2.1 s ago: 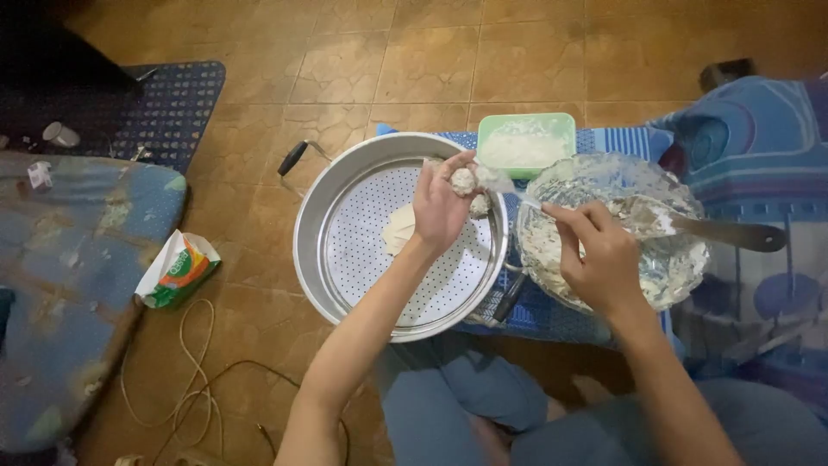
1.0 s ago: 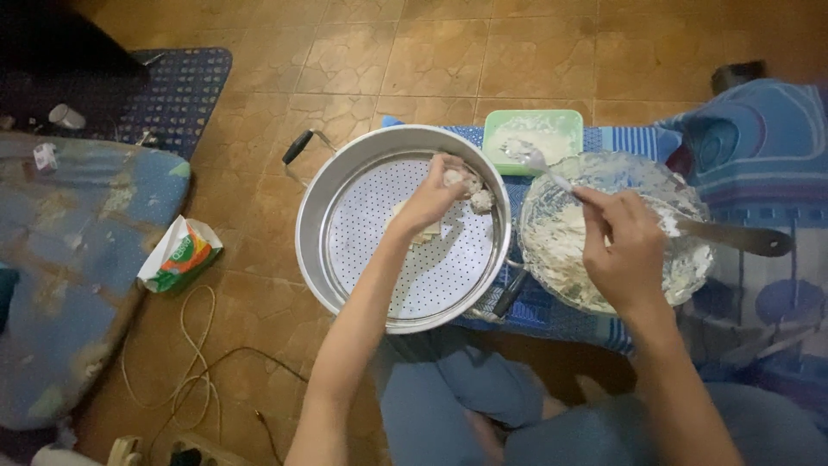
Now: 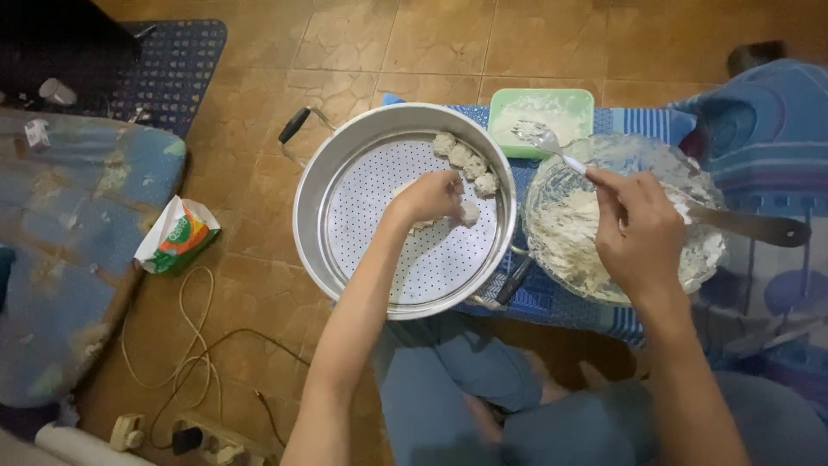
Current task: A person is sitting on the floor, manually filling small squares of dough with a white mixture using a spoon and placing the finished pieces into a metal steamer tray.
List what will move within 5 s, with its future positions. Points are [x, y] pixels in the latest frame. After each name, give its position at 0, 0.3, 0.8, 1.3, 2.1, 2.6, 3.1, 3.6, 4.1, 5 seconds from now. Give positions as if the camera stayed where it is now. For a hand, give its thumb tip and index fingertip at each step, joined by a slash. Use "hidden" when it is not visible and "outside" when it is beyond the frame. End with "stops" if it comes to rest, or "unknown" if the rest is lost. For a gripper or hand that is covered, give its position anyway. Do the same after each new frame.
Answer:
metal fork: [572, 163] [572, 163] [573, 165] [577, 164] [583, 160] [589, 155] [594, 156] [625, 148] [601, 155] [646, 156]
filled dumpling: [468, 214] [482, 213] [486, 210] [492, 204] stops
square dough wrapper: hidden hidden hidden hidden hidden [424, 205] [419, 205] [446, 158] [424, 201] [440, 150]
left hand: [456, 215]/[458, 196] [465, 203]/[473, 189] [471, 216]/[466, 188] [468, 200]/[466, 178] [437, 175]/[435, 167] [409, 209]/[408, 194] [412, 196]/[403, 194] [434, 157]/[438, 147] [410, 210]/[412, 206] [427, 154]/[432, 139]
right hand: [602, 188]/[591, 171] [602, 189]/[592, 172] [603, 191]/[593, 173] [606, 192]/[596, 172] [614, 190]/[603, 169] [620, 187]/[608, 164] [625, 186]/[613, 165] [652, 181]/[647, 158] [632, 185]/[623, 166] [665, 185]/[668, 163]

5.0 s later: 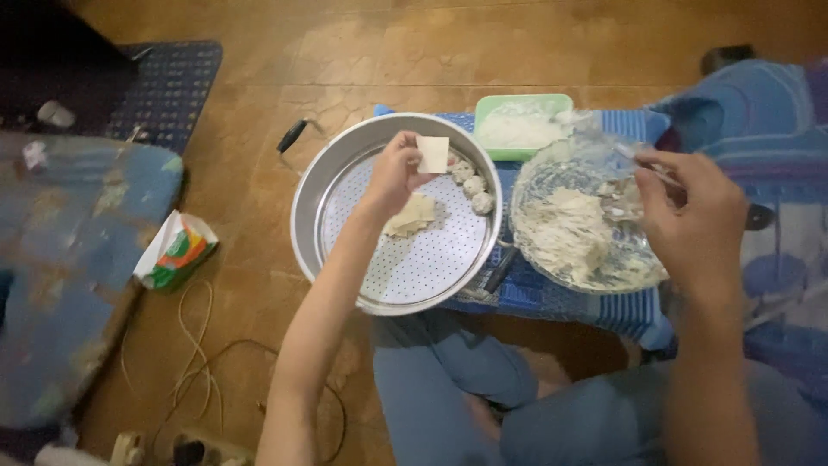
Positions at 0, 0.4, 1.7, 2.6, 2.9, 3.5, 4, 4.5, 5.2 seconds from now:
metal fork: [624, 150] [639, 202] [603, 230] [606, 214] [611, 200] [581, 183] [553, 180] [562, 174] [579, 157]
square dough wrapper: [432, 154] [488, 165] [498, 181] [497, 180] [496, 181] [501, 183] [503, 178] [499, 175] [497, 168]
left hand: [419, 158]/[424, 144] [484, 158]/[480, 144] [496, 175]/[509, 160] [495, 170]/[508, 160] [494, 170]/[507, 162] [493, 157]/[514, 161] [500, 165]/[515, 154] [496, 170]/[506, 155] [490, 165]/[500, 143]
right hand: [643, 177]/[644, 156] [655, 202]/[661, 200] [611, 216]/[626, 221] [616, 202]/[630, 205] [624, 191]/[640, 196] [615, 192]/[606, 183] [591, 191]/[571, 184] [605, 187]/[583, 174] [622, 181]/[604, 158]

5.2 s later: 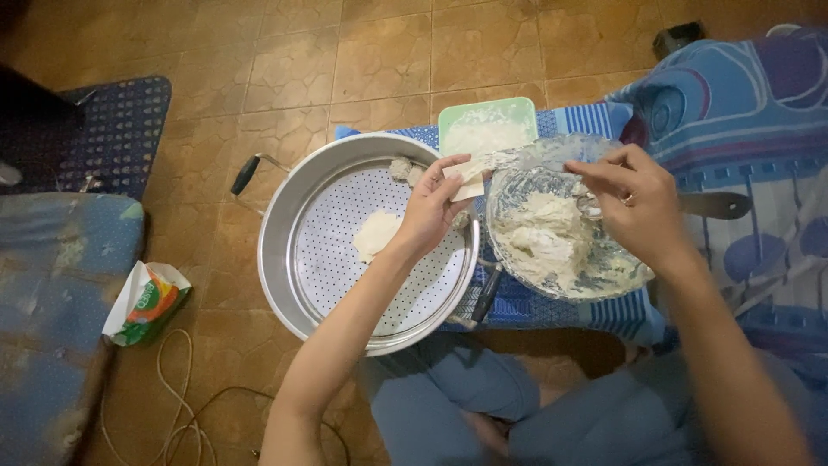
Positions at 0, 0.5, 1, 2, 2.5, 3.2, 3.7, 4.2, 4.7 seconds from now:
metal fork: [546, 164] [522, 181] [520, 184] [521, 182] [530, 178] [529, 175] [531, 177] [534, 171] [517, 185]
square dough wrapper: [466, 181] [463, 180] [462, 179] [455, 173] [461, 176] [458, 170] stops
left hand: [459, 180]/[466, 155] [457, 174]/[467, 156] [474, 183]/[474, 162] [458, 180]/[458, 147] [454, 175]/[458, 148] [457, 171]/[456, 146] [472, 181]/[466, 145] [455, 170]/[458, 144] [454, 169]/[447, 129]
right hand: [592, 184]/[571, 163] [558, 192]/[539, 184] [557, 193]/[539, 186] [556, 194]/[537, 185] [566, 188]/[549, 181] [563, 188]/[549, 180] [565, 185]/[548, 181] [567, 181]/[553, 173] [552, 192]/[534, 187]

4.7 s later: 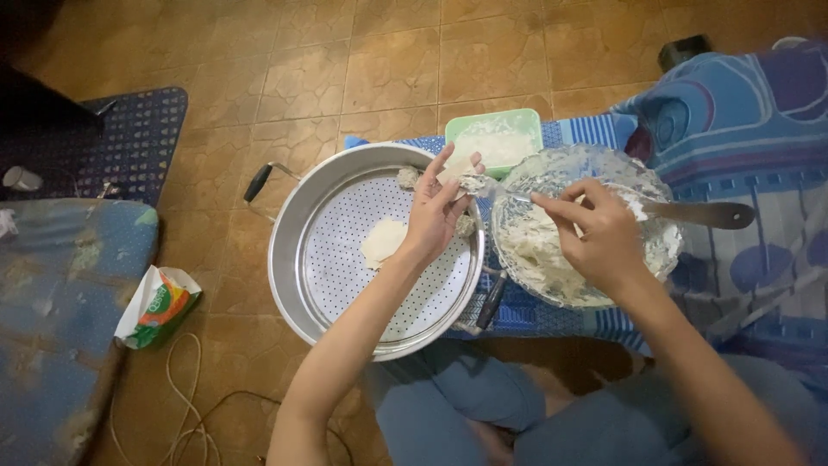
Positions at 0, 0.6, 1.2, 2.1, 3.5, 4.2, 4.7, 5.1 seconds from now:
metal fork: [517, 195] [514, 197] [516, 197] [530, 184] [533, 188] [522, 194] [531, 197] [529, 197]
square dough wrapper: [457, 181] [459, 186] [456, 186] [456, 179] [474, 185] [471, 195] [462, 189] [466, 187]
left hand: [457, 180]/[450, 141] [442, 172]/[460, 154] [433, 171]/[459, 156] [451, 184]/[448, 155] [467, 186]/[467, 160] [479, 196]/[467, 160] [468, 194]/[453, 156] [461, 185]/[468, 156]
right hand: [552, 202]/[535, 197] [559, 209]/[530, 200] [565, 211]/[532, 199] [564, 197]/[548, 185] [566, 202]/[549, 188] [557, 206]/[540, 195] [564, 206]/[549, 196] [562, 205]/[546, 199]

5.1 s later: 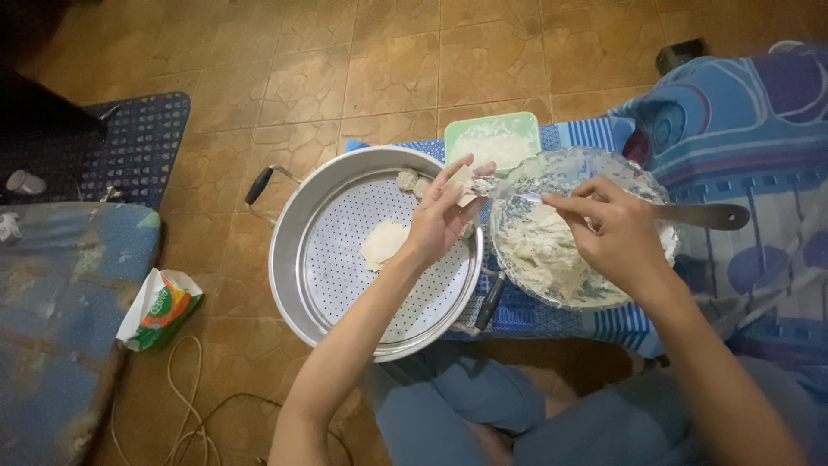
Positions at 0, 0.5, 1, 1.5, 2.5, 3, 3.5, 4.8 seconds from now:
metal fork: [529, 197] [540, 192] [534, 200] [556, 175] [536, 190] [545, 177] [523, 196] [587, 245]
left hand: [461, 186]/[468, 156] [463, 185]/[474, 169] [472, 199]/[476, 181] [458, 189]/[460, 169] [453, 184]/[458, 153] [454, 185]/[460, 157] [453, 178]/[474, 157] [460, 203]/[466, 161]
right hand: [562, 205]/[546, 199] [579, 196]/[560, 193] [582, 214]/[555, 198] [590, 194]/[576, 176] [570, 196]/[557, 193] [579, 198]/[565, 179] [555, 205]/[542, 201] [606, 242]/[619, 234]

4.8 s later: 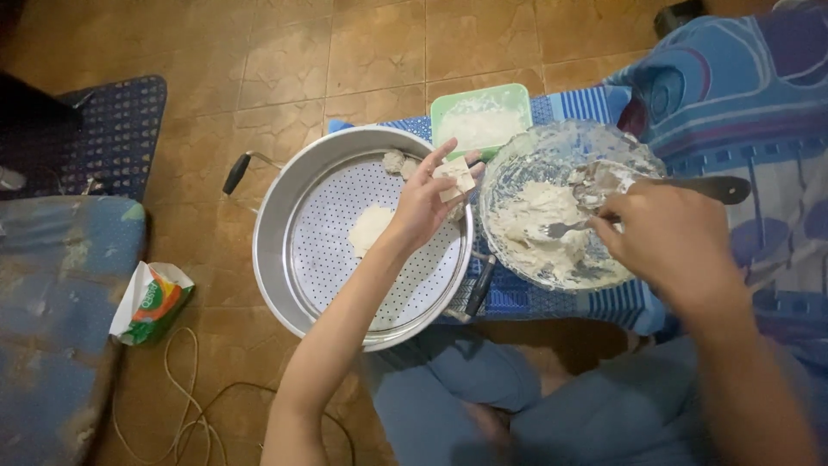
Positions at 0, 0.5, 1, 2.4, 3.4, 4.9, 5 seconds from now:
metal fork: [582, 225] [553, 225] [543, 223] [543, 220] [546, 178] [533, 168] [536, 164]
left hand: [450, 186]/[455, 141] [455, 187]/[456, 141] [454, 185]/[455, 141] [447, 179]/[451, 140] [438, 161]/[462, 139] [458, 183]/[458, 143] [455, 182]/[457, 144]
right hand: [601, 221]/[615, 213] [566, 220]/[586, 218] [557, 218]/[578, 218] [558, 216]/[575, 213] [578, 180]/[584, 184] [565, 176]/[555, 161] [566, 174]/[559, 160]

